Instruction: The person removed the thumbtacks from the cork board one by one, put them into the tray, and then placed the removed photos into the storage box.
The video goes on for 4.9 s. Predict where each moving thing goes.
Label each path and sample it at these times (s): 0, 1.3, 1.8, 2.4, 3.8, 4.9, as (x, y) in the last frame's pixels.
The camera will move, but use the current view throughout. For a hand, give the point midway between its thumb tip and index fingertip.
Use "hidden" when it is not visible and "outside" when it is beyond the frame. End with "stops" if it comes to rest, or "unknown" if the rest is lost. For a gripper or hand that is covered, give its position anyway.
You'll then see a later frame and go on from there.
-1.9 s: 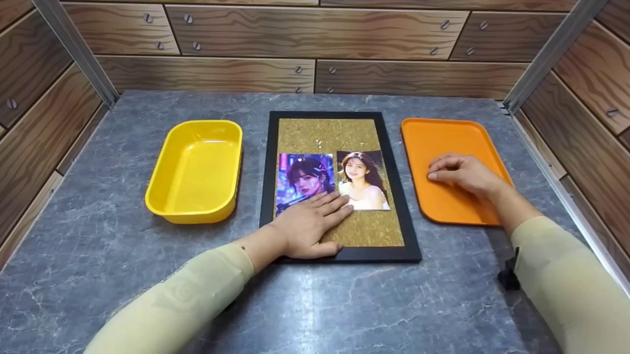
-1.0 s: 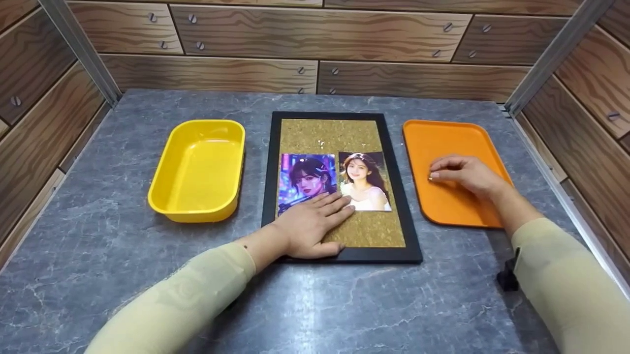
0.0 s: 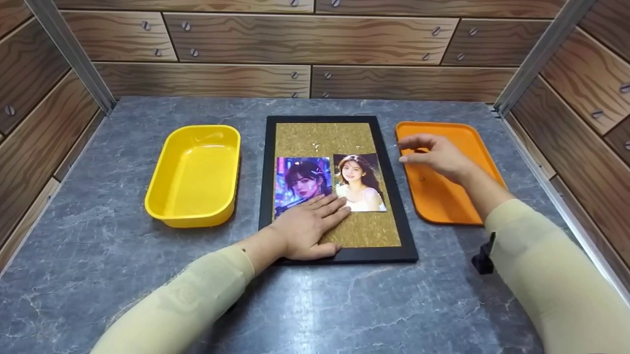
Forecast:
right hand: (406, 157) (385, 159) (382, 160) (382, 162) (379, 162) (381, 157)

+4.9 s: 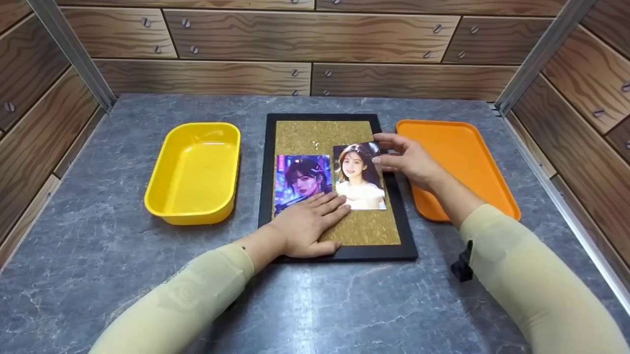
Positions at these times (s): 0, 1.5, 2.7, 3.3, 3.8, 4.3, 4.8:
right hand: (381, 155) (384, 188) stops

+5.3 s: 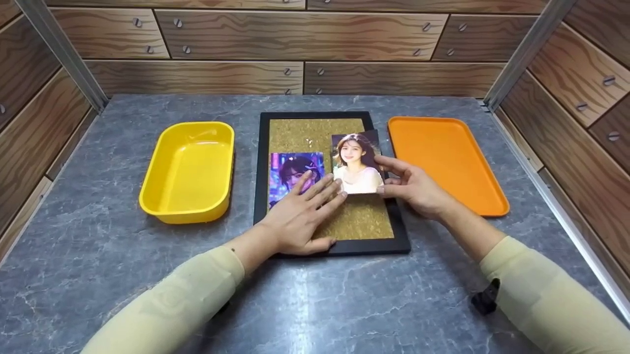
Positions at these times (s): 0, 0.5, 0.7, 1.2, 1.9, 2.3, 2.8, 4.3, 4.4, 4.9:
photo of a woman in a white top: (357, 162) (353, 158) (351, 155) (343, 148) (322, 142) (308, 139) (293, 137) (245, 141) (241, 141) (226, 142)
left hand: (350, 219) (331, 199) (320, 189) (286, 171) (240, 165) (208, 175) (184, 183) (174, 191) unknown
right hand: (383, 179) (379, 176) (378, 174) (369, 167) (350, 161) (337, 159) (322, 157) (276, 160) (272, 159) (257, 160)

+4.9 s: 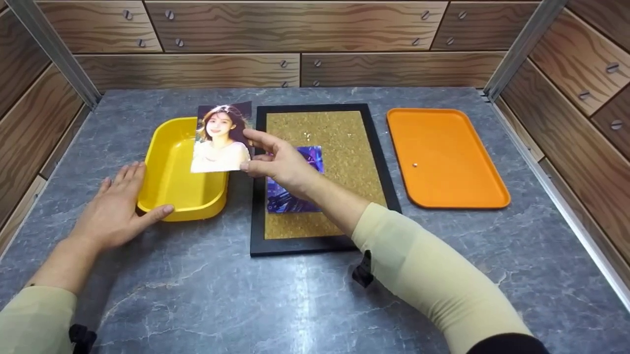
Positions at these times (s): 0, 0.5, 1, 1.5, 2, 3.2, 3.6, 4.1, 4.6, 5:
photo of a woman in a white top: (222, 138) (207, 140) (201, 143) (197, 146) (193, 151) (191, 164) (191, 166) (192, 168) (195, 169) (197, 176)
right hand: (254, 155) (239, 157) (231, 159) (227, 161) (222, 162) (217, 174) (215, 175) (214, 176) (214, 173) (220, 166)

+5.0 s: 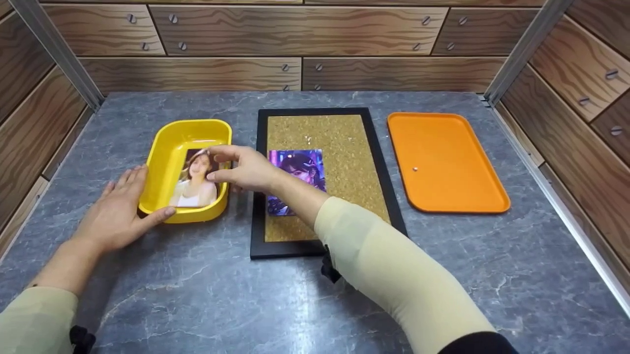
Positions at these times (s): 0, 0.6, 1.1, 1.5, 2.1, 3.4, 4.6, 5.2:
right hand: (221, 169) (235, 154) (259, 142) (285, 135) (311, 136) (322, 141) (304, 145) (300, 151)

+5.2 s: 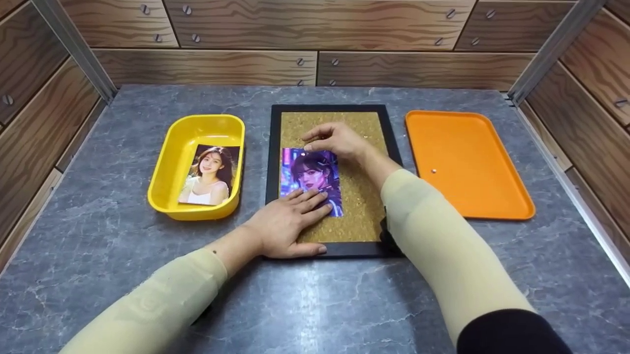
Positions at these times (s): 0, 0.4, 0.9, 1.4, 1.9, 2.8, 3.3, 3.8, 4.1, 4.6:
right hand: (314, 149) (312, 154) (311, 157) (311, 159) stops

